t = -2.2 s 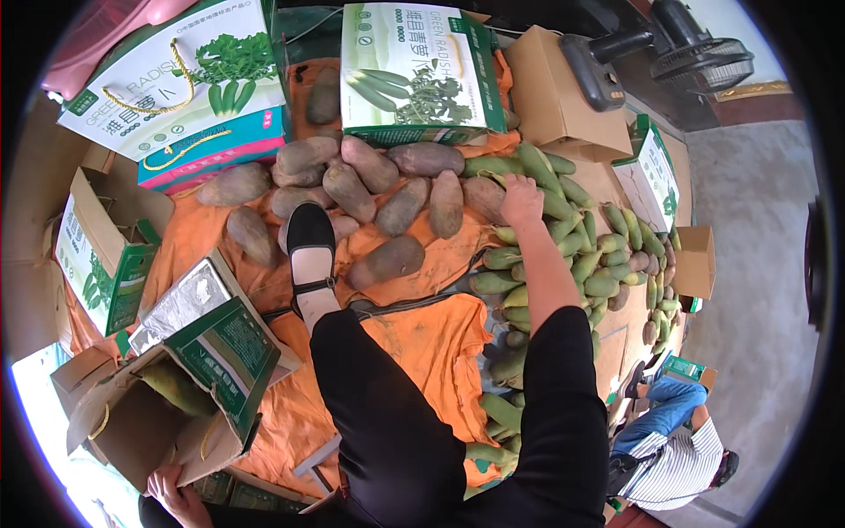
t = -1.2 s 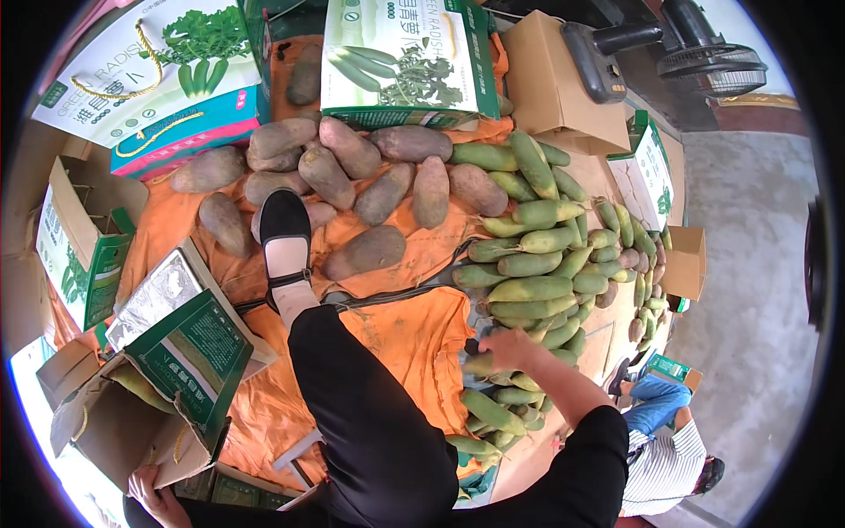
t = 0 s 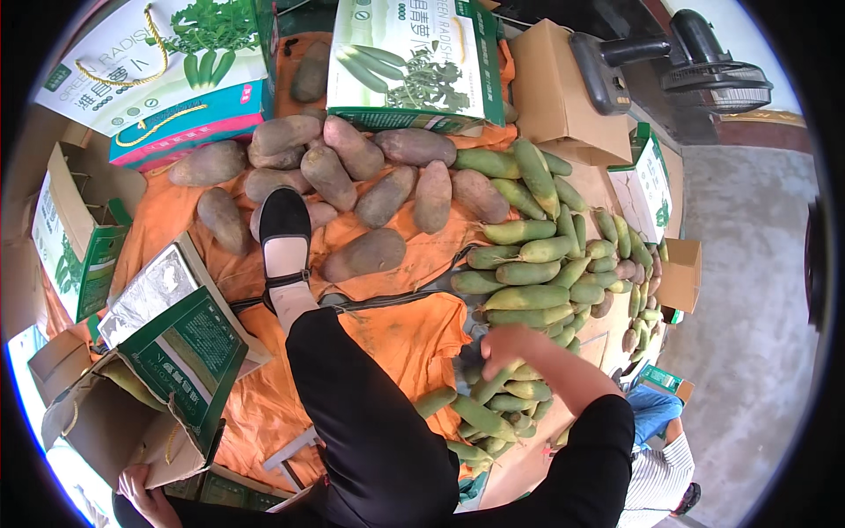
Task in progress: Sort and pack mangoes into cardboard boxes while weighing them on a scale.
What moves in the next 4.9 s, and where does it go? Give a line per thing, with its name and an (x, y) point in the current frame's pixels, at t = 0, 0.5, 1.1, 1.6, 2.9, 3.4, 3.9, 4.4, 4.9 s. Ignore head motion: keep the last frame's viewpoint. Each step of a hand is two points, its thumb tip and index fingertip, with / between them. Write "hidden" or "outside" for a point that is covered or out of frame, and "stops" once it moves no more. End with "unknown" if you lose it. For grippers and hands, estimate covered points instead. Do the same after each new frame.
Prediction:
open green-printed cardboard box with yellow cord handles: (148, 391) (146, 400) (148, 394) (151, 400) (142, 385) (130, 381) (112, 405) (112, 409) (112, 425)
green radish with pale tip: (487, 162) (487, 162) (487, 162) (476, 159) (481, 322) (412, 376) (414, 376) (432, 372) (438, 371)
large green radish: (535, 176) (524, 162) (471, 281) (424, 372) (424, 372) (424, 372) (424, 372) hidden hidden
green radish with long root: (485, 276) (378, 351) (378, 351) (378, 351) (378, 351) hidden hidden hidden hidden
left hand: (146, 478)/(140, 471) (148, 487)/(142, 480) (151, 484)/(144, 477) (152, 491)/(144, 480) (148, 479)/(143, 469) (152, 466)/(146, 460) (135, 487)/(124, 467) stops
right hand: (492, 371)/(492, 359) (511, 184)/(537, 162) (504, 329)/(504, 303) (493, 165)/(484, 139) (495, 335)/(493, 306) (427, 381)/(437, 382) (390, 377)/(386, 359) (339, 368)/(332, 357) (378, 361)/(373, 352)

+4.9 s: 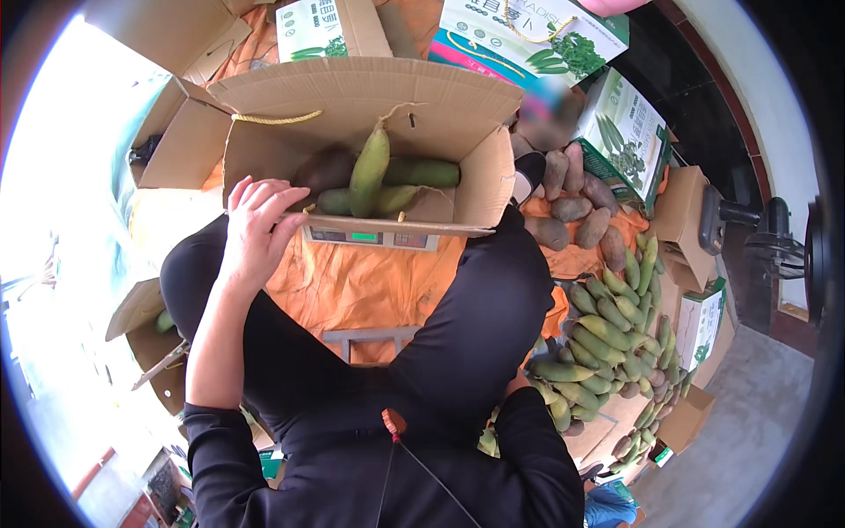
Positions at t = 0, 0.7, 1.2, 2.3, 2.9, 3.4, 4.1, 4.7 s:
green radish with pale tip: (541, 334) (562, 327) (646, 215) (327, 193) stops
large green radish: hidden hidden hidden hidden hidden hidden (562, 165) (364, 156)
left hand: (296, 217)/(301, 192) (294, 200)/(293, 183) (296, 209)/(297, 206) (288, 213)/(287, 205) (293, 213)/(292, 208) (285, 219)/(286, 216) (299, 213)/(300, 213) (294, 207)/(295, 204)
right hand: (490, 312)/(491, 304) (600, 334)/(597, 337) (806, 243)/(794, 217) (505, 344)/(514, 330) (486, 337)/(492, 317) (494, 346)/(505, 327) (570, 240)/(612, 195) (547, 202)/(559, 184)

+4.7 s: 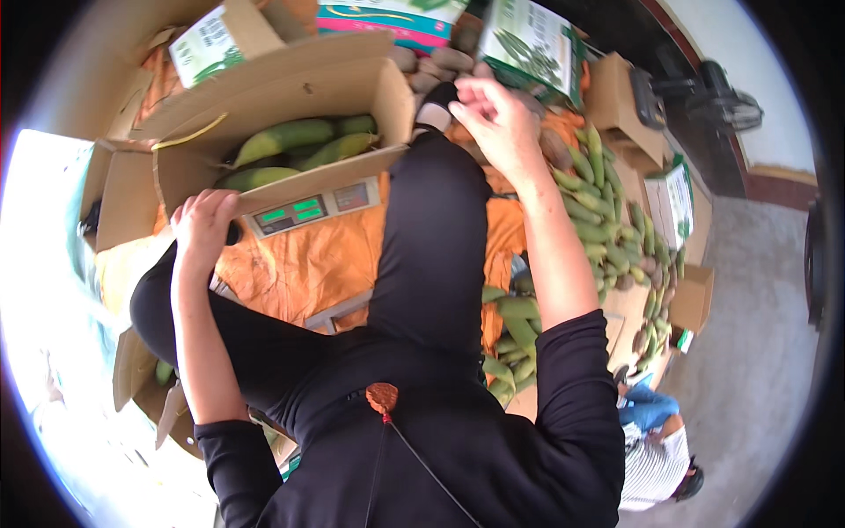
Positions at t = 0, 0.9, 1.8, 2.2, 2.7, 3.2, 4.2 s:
open green-printed cardboard box with yellow cord handles: (280, 132) (279, 128) (286, 121) (277, 123) (270, 130) (264, 133) (291, 114)
green radish with long root: hidden hidden hidden (510, 234) (417, 34) hidden hidden
left hand: (230, 198)/(232, 198) (227, 198)/(231, 196) (235, 196)/(238, 196) (234, 197)/(235, 198) (238, 198)/(238, 200) (245, 205)/(240, 193) (229, 412)/(252, 410)
right hand: (453, 108)/(461, 90) (461, 297)/(464, 290) (461, 296)/(458, 286) (535, 231)/(541, 225) (456, 25)/outside (393, 75)/(386, 51) (394, 57)/(392, 41)

